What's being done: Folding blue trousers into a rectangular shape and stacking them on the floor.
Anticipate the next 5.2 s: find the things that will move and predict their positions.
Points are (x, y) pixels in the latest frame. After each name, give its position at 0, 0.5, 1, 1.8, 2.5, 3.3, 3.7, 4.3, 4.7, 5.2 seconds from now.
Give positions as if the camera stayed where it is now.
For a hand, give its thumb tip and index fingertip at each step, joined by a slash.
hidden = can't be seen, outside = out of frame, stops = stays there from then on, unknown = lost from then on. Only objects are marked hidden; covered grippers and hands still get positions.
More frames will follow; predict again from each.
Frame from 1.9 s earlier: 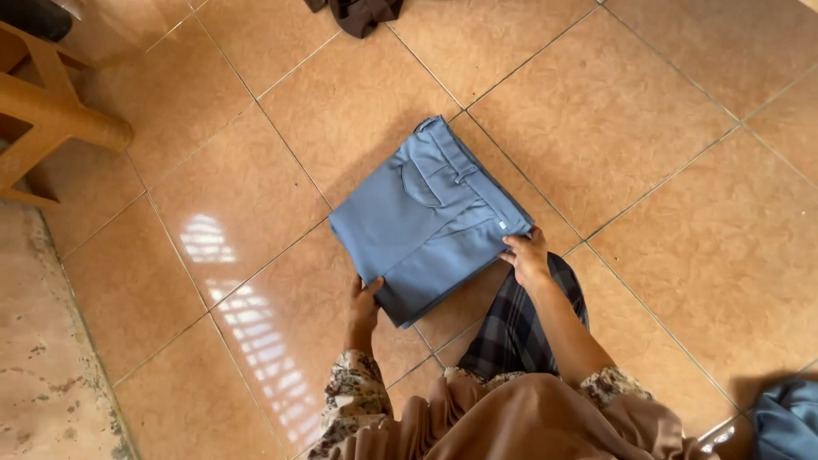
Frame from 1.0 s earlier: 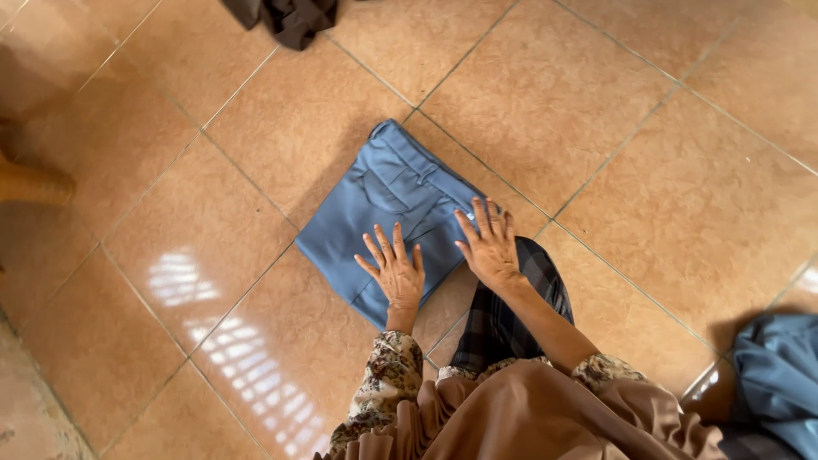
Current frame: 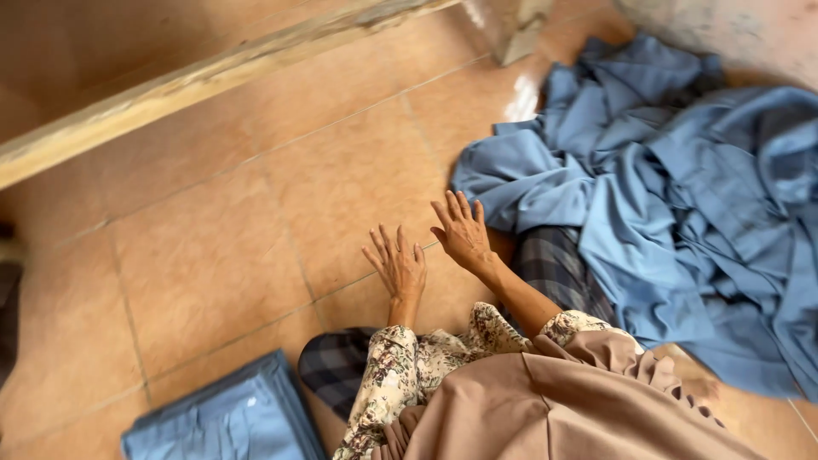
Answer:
blue trousers: hidden (792, 193) (799, 179) outside (793, 218) (814, 171) (775, 186) (794, 171) (740, 161) (720, 159)
left hand: (418, 246)/(400, 228) (571, 230)/(570, 204) (605, 230)/(604, 211) (679, 255)/(669, 257) (578, 254)/(573, 198) (559, 154)/(544, 151) (552, 175)/(541, 194) (567, 67)/(544, 77) (451, 100)/(437, 111) (436, 108)/(425, 116)
right hand: (432, 230)/(434, 202) (598, 209)/(615, 188) (748, 214)/(804, 211) outside (613, 230)/(622, 217) (598, 156)/(602, 147) (565, 192)/(567, 186) (730, 226)/(728, 225) (653, 169)/(653, 167) (625, 177)/(608, 180)

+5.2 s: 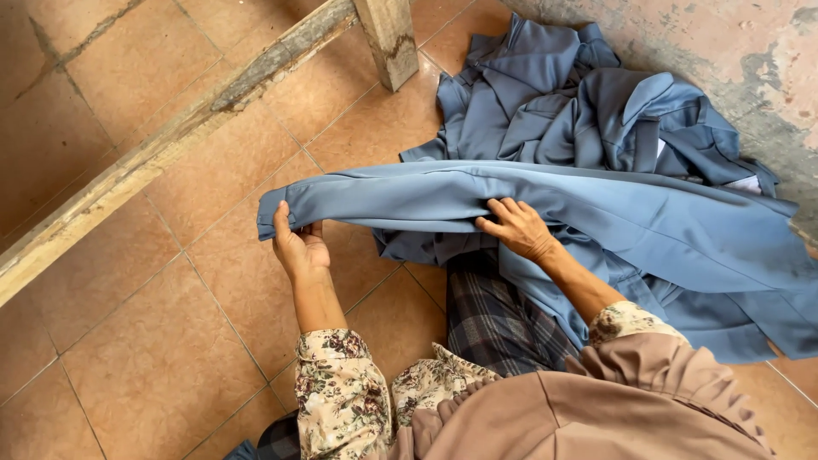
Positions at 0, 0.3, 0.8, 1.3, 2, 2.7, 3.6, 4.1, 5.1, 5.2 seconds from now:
blue trousers: (537, 201) (519, 211) (455, 131) (393, 204) (346, 292) (288, 333) (280, 338) (290, 337) (272, 331) (279, 330)
left hand: (283, 200)/(281, 206) (264, 214)/(264, 219) (228, 248)/(236, 243) (178, 303)/(186, 308) (291, 339)/(321, 326) (172, 444)/(194, 427) (227, 423)/(238, 425) (233, 424)/(242, 423) (224, 424)/(248, 425) (226, 417)/(250, 419)
right hand: (492, 213)/(480, 218) (465, 245)/(481, 236) (478, 94)/(469, 83) (389, 176)/(382, 172) (323, 346)/(328, 347) (383, 311)/(378, 314) (371, 246)/(377, 241) (395, 242)/(395, 238) (341, 215)/(344, 203) (353, 196)/(356, 188)

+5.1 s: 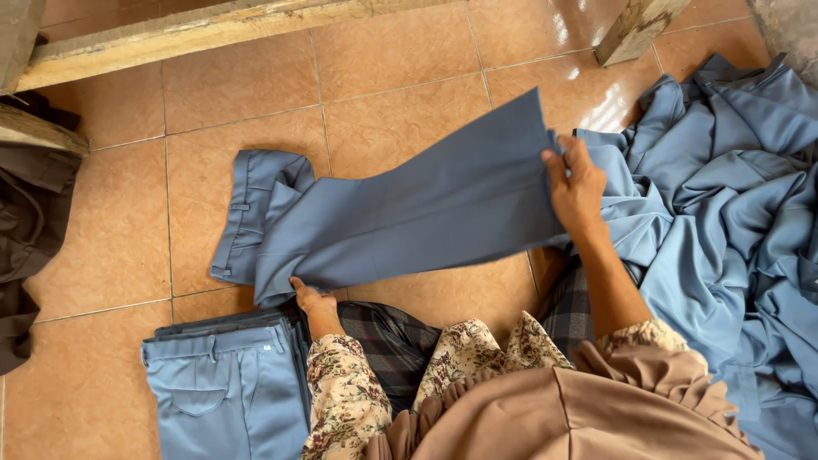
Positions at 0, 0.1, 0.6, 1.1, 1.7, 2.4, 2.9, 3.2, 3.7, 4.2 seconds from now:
blue trousers: (390, 220) (390, 223) (382, 221) (384, 216) (389, 220) (407, 218) (452, 222) (412, 218) (400, 223) (396, 224)
left hand: (289, 273)/(299, 286) (293, 268)/(303, 282) (323, 274)/(284, 297) (383, 269)/(382, 258) (389, 276)/(385, 270) (417, 287)/(412, 244) (494, 309)/(513, 274) (522, 314)/(532, 310) (407, 246)/(392, 233) (398, 277)/(397, 260)
right hand: (545, 151)/(557, 142) (551, 140)/(559, 134) (540, 215)/(545, 210) (553, 205)/(557, 205) (549, 238)/(555, 232) (565, 187)/(572, 173) (624, 185)/(620, 168) (439, 222)/(442, 201) (528, 253)/(546, 241) (519, 252)/(525, 242)

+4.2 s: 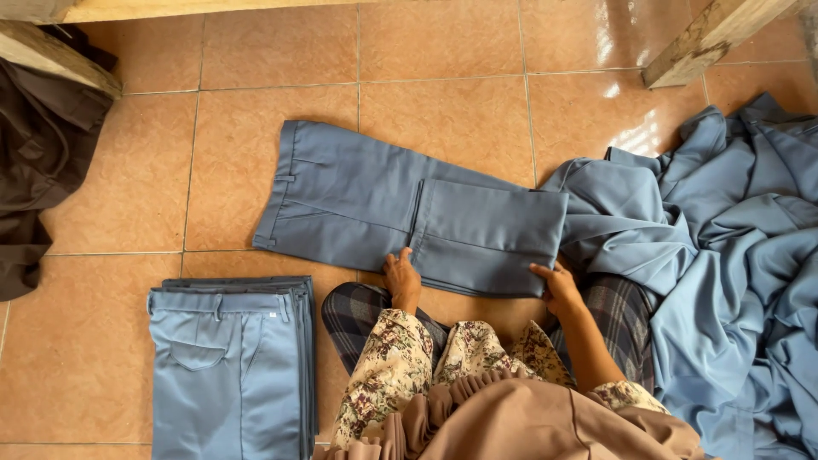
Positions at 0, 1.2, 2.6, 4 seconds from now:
blue trousers: (415, 217) (457, 237) (441, 239) (438, 241)
left hand: (408, 270)/(410, 253) (399, 256)/(391, 251) (405, 257)/(396, 264) (440, 277)/(421, 275)
right hand: (534, 267)/(542, 258) (480, 313)/(484, 276) (485, 305)/(487, 264) (512, 244)/(505, 250)

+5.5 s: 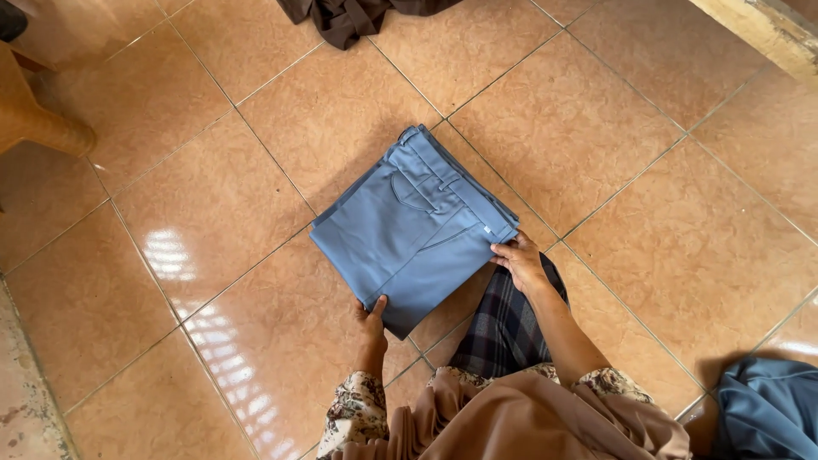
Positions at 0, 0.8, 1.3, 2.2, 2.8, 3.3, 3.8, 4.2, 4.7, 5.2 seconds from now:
left hand: (382, 293)/(372, 291) (454, 241)/(433, 213) (586, 249)/(585, 213) outside outside outside outside outside outside outside
right hand: (491, 247)/(504, 227) (470, 244)/(475, 212) (589, 250)/(616, 226) outside outside outside outside outside outside outside

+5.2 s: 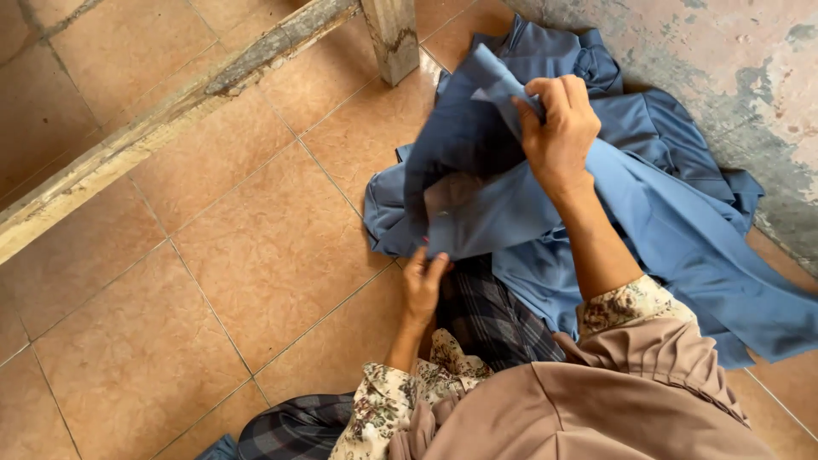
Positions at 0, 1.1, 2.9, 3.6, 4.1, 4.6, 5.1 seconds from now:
blue trousers: (556, 198) (571, 211) (407, 250) (342, 278) (311, 302) (310, 300) (318, 297)
left hand: (444, 258)/(448, 251) (388, 202)/(392, 209) (284, 362)/(295, 372) (219, 371)/(237, 356) (242, 363)/(222, 370) (326, 348)/(319, 334) (329, 347)/(320, 341)
right hand: (520, 100)/(530, 93) (617, 228)/(613, 238) (377, 299)/(380, 297) (371, 316)/(340, 304) (403, 266)/(396, 251) (386, 250)/(392, 237) (433, 258)/(445, 240)

